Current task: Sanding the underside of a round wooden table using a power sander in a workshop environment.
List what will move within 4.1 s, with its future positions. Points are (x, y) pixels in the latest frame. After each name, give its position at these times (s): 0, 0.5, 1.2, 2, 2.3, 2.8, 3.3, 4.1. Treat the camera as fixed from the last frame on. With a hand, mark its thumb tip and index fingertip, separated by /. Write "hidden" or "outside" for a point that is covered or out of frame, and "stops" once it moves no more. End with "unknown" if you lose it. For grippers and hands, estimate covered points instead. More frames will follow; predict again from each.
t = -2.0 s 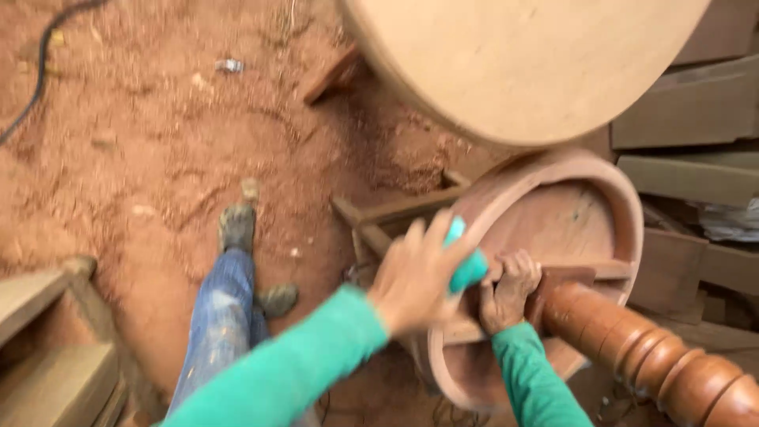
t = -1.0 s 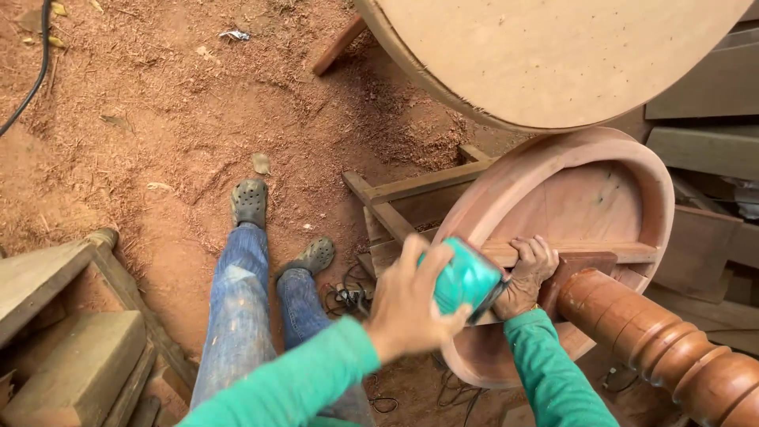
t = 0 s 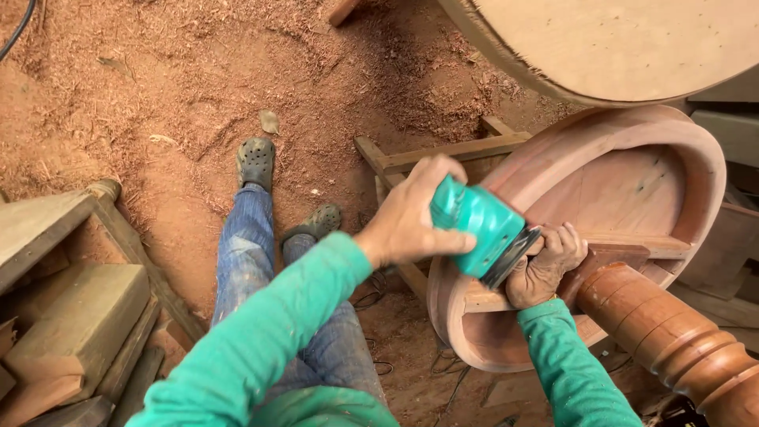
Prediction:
teal power sander: (484, 230) (459, 265) (481, 233) (422, 320) (431, 306) (483, 239) (418, 328) (426, 298)
round wooden table with turned pedestal and cross braces: (587, 249) (581, 253) (567, 252) (564, 260) (576, 257) (562, 258) (560, 262) (565, 271)
left hand: (474, 243)/(462, 180) (452, 279)/(439, 219) (470, 241)/(459, 183) (409, 342)/(396, 289) (425, 326)/(406, 263) (471, 250)/(458, 190) (412, 353)/(394, 303) (420, 315)/(390, 267)

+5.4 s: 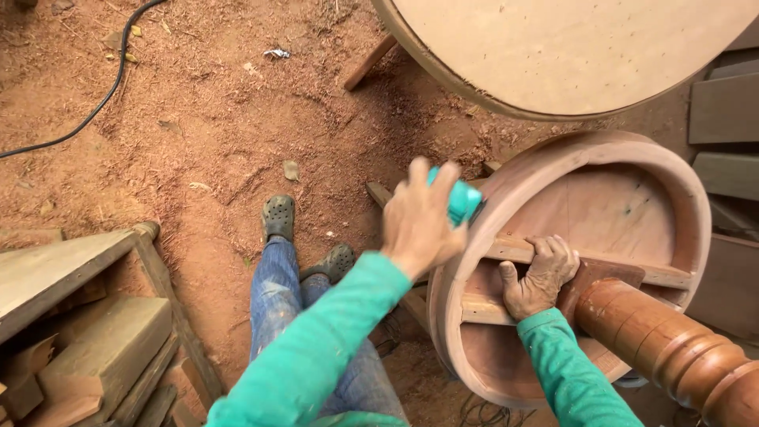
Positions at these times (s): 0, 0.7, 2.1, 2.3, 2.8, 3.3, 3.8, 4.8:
teal power sander: (458, 199) (412, 280) (405, 317) (416, 250) (405, 277) (416, 319) (434, 298) (462, 243)
round wooden table with turned pedestal and cross braces: (581, 273) (567, 277) (554, 263) (553, 261) (556, 255) (565, 255) (569, 246) (578, 255)
left hand: (453, 216)/(451, 175) (423, 295)/(396, 264) (413, 334)/(381, 306) (417, 263)/(392, 227) (409, 290)/(387, 257) (410, 340)/(395, 291) (427, 324)/(411, 275) (452, 259)/(439, 212)
right hand: (497, 262)/(527, 233) (462, 307)/(465, 307) (466, 309)/(466, 307) (465, 312)/(466, 309) (468, 312)/(467, 311) (507, 267)/(502, 259) (500, 277)/(495, 274) (493, 278)/(493, 264)

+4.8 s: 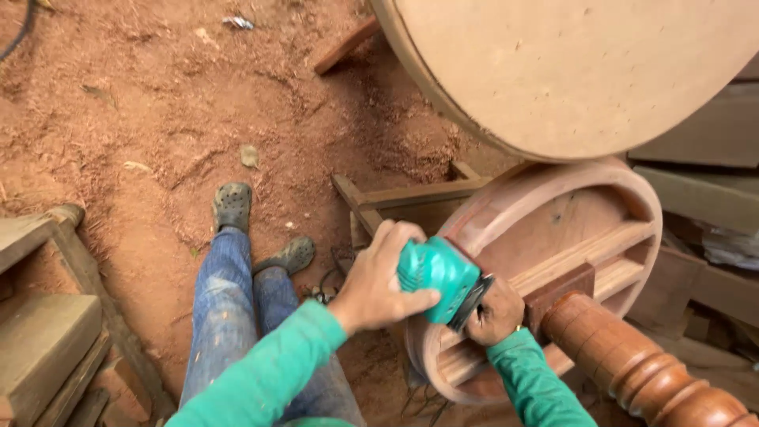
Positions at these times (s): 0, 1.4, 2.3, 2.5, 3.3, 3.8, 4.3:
teal power sander: (444, 280) (431, 301) (425, 316) (433, 299) (440, 290) (415, 337) (423, 318)
left hand: (434, 297)/(421, 244) (423, 318)/(411, 267) (415, 333)/(404, 281) (425, 319)/(412, 270) (434, 309)/(418, 259) (413, 361)/(395, 311) (419, 340)/(403, 291)
right hand: (464, 301)/(464, 288) (459, 326)/(458, 306) (539, 222)/(608, 206) (516, 241)/(573, 207) (507, 251)/(560, 210) (505, 255)/(558, 212) (501, 258)/(551, 212)

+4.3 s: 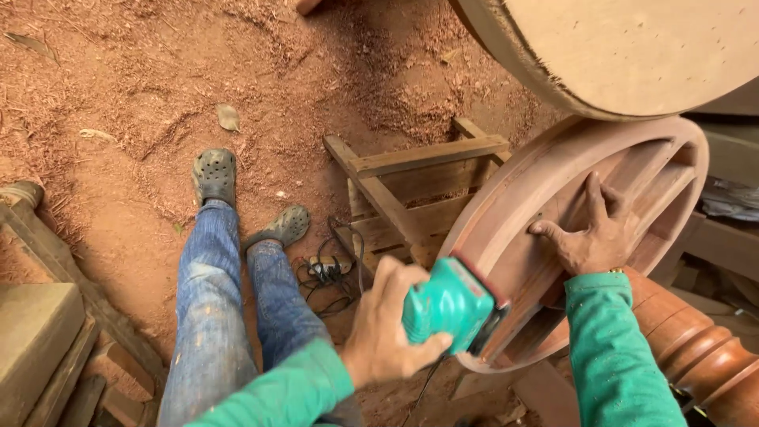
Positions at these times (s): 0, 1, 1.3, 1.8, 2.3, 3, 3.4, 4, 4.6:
teal power sander: (453, 307) (488, 255) (478, 265) (514, 225) (520, 233) (446, 358) (500, 283) (518, 221) (408, 382)
round wooden table with turned pedestal and cross braces: (574, 249) (576, 247) (578, 247) (578, 247) (582, 243) (576, 246) (573, 259) (569, 263) (575, 273)
left hand: (448, 332)/(428, 276) (479, 274)/(463, 212) (470, 289)/(453, 227) (503, 244)/(490, 178) (513, 252)/(501, 183) (450, 392)/(427, 352) (490, 315)/(478, 253) (514, 238)/(496, 169) (400, 405)/(377, 355)
right hand: (528, 230)/(590, 177) (524, 229)/(585, 176) (523, 234)/(585, 179) (546, 225)/(586, 178) (536, 225)/(588, 177) (520, 235)/(582, 179) (521, 231)/(587, 176) (520, 231)/(577, 180) (515, 239)/(561, 199)

